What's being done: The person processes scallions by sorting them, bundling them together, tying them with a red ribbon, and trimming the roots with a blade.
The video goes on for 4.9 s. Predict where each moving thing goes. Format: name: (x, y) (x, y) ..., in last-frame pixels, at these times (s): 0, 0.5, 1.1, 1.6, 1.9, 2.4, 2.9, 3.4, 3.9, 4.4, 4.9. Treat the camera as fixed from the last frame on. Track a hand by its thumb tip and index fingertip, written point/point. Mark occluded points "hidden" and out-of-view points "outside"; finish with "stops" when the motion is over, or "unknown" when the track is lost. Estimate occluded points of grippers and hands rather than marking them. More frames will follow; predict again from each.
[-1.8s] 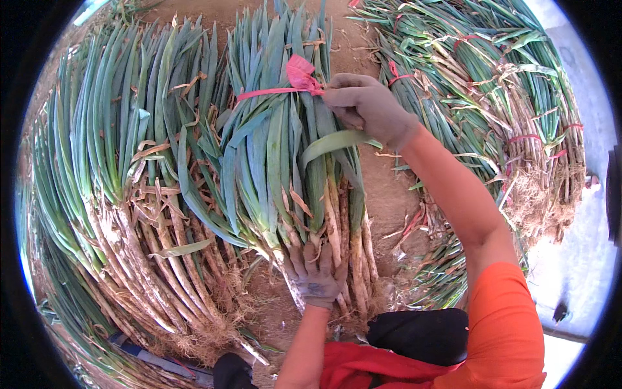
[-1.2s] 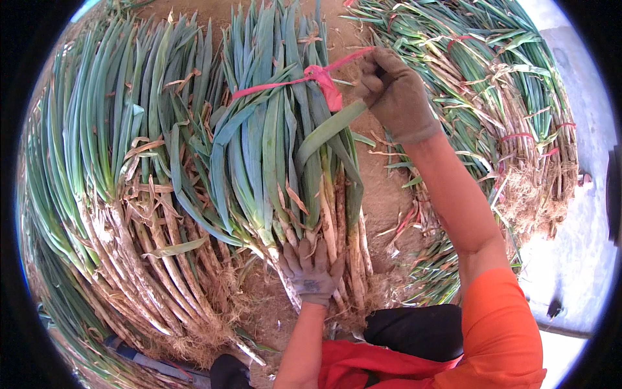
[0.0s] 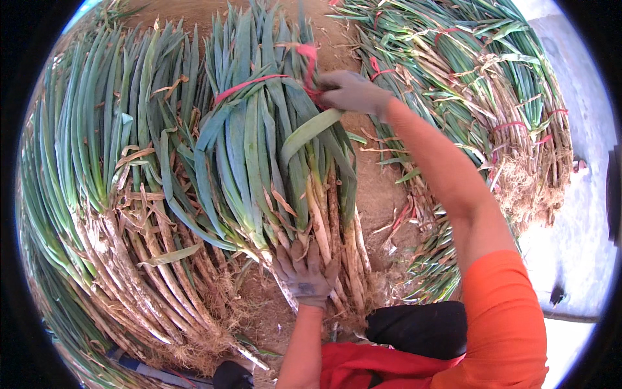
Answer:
red ribbon: (307, 73) (407, 169) (504, 300) hidden hidden hidden hidden hidden hidden hidden hidden
bunch of scallions: hidden hidden hidden hidden hidden hidden (273, 281) (249, 265) (237, 285) (291, 305) (284, 312)
left hand: (336, 259)/(313, 239) (325, 258)/(307, 240) (277, 326)/(272, 320) (323, 335)/(316, 325) (384, 382)/(373, 370) outside (294, 332)/(284, 324) (276, 314)/(272, 309) (270, 332)/(271, 326) (315, 346)/(321, 342) (322, 349)/(322, 341)
right hand: (325, 98)/(317, 90) (422, 197)/(423, 196) (489, 334)/(490, 334) (501, 291)/(500, 288) (453, 317)/(451, 303) (412, 323)/(406, 307) (338, 293)/(347, 272) (380, 251)/(381, 246) (372, 298)/(375, 283) (320, 344)/(321, 319) (336, 328)/(333, 313)

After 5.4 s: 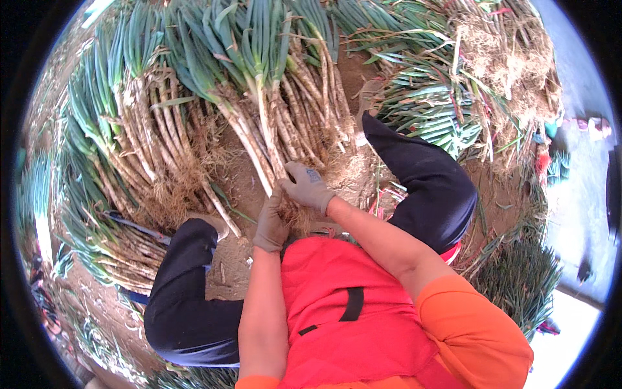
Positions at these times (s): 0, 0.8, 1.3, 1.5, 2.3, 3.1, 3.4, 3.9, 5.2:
bunch of scallions: (253, 131) (229, 133) (227, 126) (230, 129) (234, 133) (261, 129) (273, 131) (276, 140) (187, 365)
left hand: (281, 185)/(289, 181) (269, 188)/(278, 189) (260, 174)/(272, 169) (266, 174)/(280, 165) (256, 189)/(266, 184) (278, 184)/(284, 175) (293, 194)/(291, 178) (307, 218)/(304, 200) (270, 350)/(242, 333)
right hand: (279, 180)/(285, 164) (325, 106)/(336, 104) (337, 94)/(340, 96) (292, 125)/(298, 125) (333, 106)/(343, 102) (288, 183)/(295, 177) (285, 145)/(278, 149) (293, 147)/(277, 156) (189, 35)/(97, 45)

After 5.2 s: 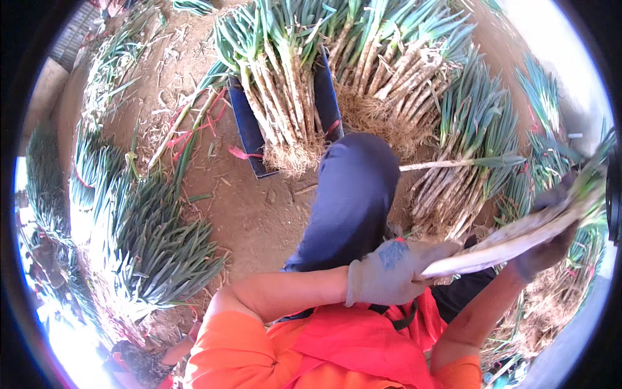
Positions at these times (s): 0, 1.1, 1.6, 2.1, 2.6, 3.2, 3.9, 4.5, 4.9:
bunch of scallions: (535, 229) (273, 82) hidden hidden hidden hidden hidden hidden hidden
single scallion: (457, 163) (457, 163) (457, 163) (468, 140) (451, 95) (451, 95) hidden hidden hidden
pair of thin scallions: hidden hidden hidden hidden (443, 147) (469, 150) (459, 135) (466, 142) (473, 147)
thick scallion: hidden hidden hidden hidden hidden hidden (468, 192) (461, 156) (470, 167)
left hand: (436, 275)/(463, 247) (283, 147)/(261, 124) (343, 99)/(344, 82) (427, 222)/(445, 201) (430, 220)/(448, 203) (442, 178)/(429, 151) (447, 159)/(435, 165) (450, 175)/(442, 179) (464, 184)/(449, 187)
right hand: (578, 221)/(572, 176) (435, 212)/(430, 214) (431, 186)/(428, 185) (444, 137)/(447, 139) (425, 164)/(444, 160) (461, 156)/(461, 153) (450, 215)/(456, 217) (458, 175)/(452, 166) (465, 177)/(459, 169)

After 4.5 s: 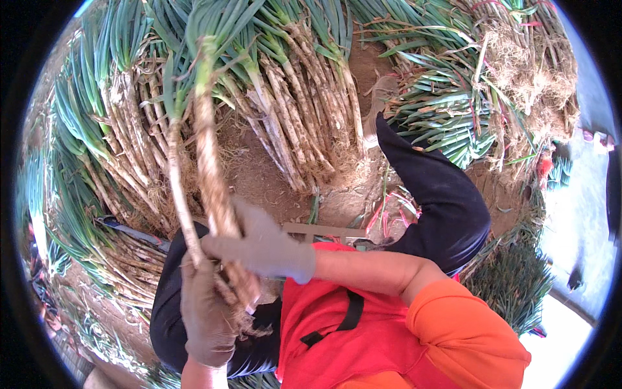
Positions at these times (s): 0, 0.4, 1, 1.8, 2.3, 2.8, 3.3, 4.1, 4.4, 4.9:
pair of thin scallions: (176, 165) (178, 168) (164, 172) (191, 160) (244, 186) (225, 188) (189, 204) (207, 215) (225, 222) (321, 200)
thick scallion: (208, 156) (230, 142) (311, 76) (308, 74) (229, 73) (77, 80) (87, 174) hidden hidden hidden
left hand: (201, 256)/(213, 242) (212, 256)/(224, 245) (172, 265)/(182, 249) (195, 277)/(209, 253) (296, 344)/(296, 308) (273, 328)/(277, 311) (259, 322)/(256, 301) (270, 298)/(269, 272) (274, 304)/(271, 270) (283, 297)/(283, 269)
right hand: (203, 242)/(208, 199) (223, 201)/(220, 177) (300, 120)/(320, 98) (324, 108)/(335, 92) (241, 120)/(245, 98) (93, 112)/(111, 73) (289, 135)/(292, 129) (251, 172)/(245, 186) (201, 184)/(199, 193) (282, 161)/(265, 174)

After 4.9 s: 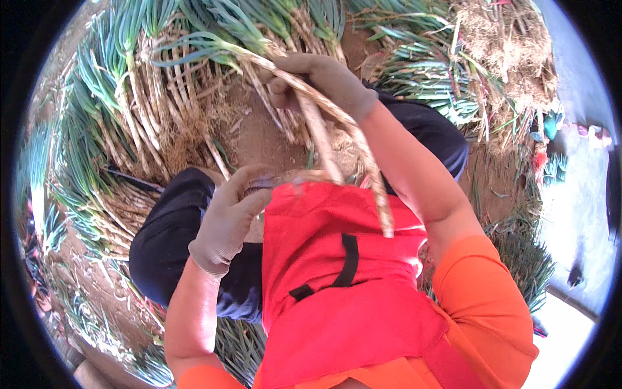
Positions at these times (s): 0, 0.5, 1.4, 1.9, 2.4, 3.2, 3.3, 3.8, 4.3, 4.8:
pair of thin scallions: (306, 92) (533, 161) hidden hidden hidden hidden hidden hidden hidden hidden
small bunch of scallions: hidden hidden (267, 69) (265, 84) (287, 58) (256, 90) (253, 84) (191, 101) (184, 96) (104, 107)
slender scallion: hidden hidden hidden (248, 79) (221, 77) (214, 81) stops
pale-stemmed scallion: hidden hidden hidden hidden hidden hidden hidden (260, 94) (261, 90) (215, 114)
left hand: (269, 192)/(272, 173) (265, 195)/(268, 180) (266, 135)/(263, 137) (276, 116)/(275, 118) (235, 124)/(236, 125) (268, 133)/(268, 129) (274, 138)/(277, 134) (235, 147)/(241, 147) (225, 142)/(220, 141) (133, 179)/(141, 169)
right hand: (278, 59)/(265, 71) (538, 156)/(535, 134) (272, 95)/(280, 83) (268, 103)/(278, 97) (291, 73)/(292, 73) (259, 98)/(259, 94) (254, 88)/(258, 84) (282, 111)/(289, 95) (267, 116)/(277, 105) (213, 149)/(216, 138)

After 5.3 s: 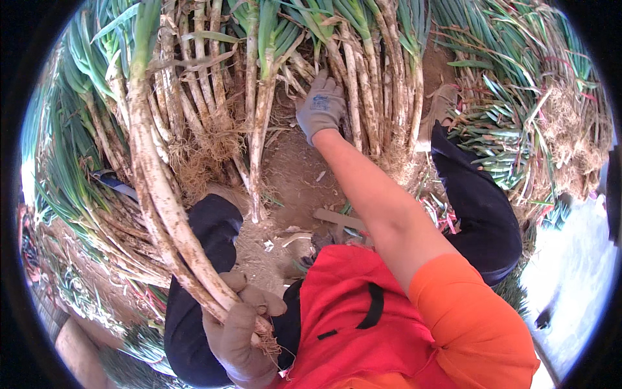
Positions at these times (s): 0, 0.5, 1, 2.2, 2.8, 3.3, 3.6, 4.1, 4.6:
small bunch of scallions: (154, 180) (155, 177) (183, 193) (238, 184) (251, 202) (258, 193) (258, 222) (251, 204) (253, 237)
thin rootless scallion: hidden (301, 84) (310, 155) (290, 204) (308, 187) (323, 186) (326, 186) (453, 191) (506, 280)
left hand: (239, 303)/(232, 274) (241, 305)/(232, 275) (254, 283)/(256, 260) (283, 229)/(293, 222) (298, 255)/(306, 247) (311, 256)/(329, 253) (279, 267)/(297, 252) (284, 248)/(297, 248) (275, 273)/(292, 264)
right hand: (301, 99)/(327, 75) (313, 107)/(321, 93) (293, 115)/(281, 121) (275, 174)/(268, 160) (313, 177)/(294, 165) (294, 223)/(299, 212) (334, 162)/(333, 150) (463, 224)/(449, 214) (523, 282)/(526, 278)

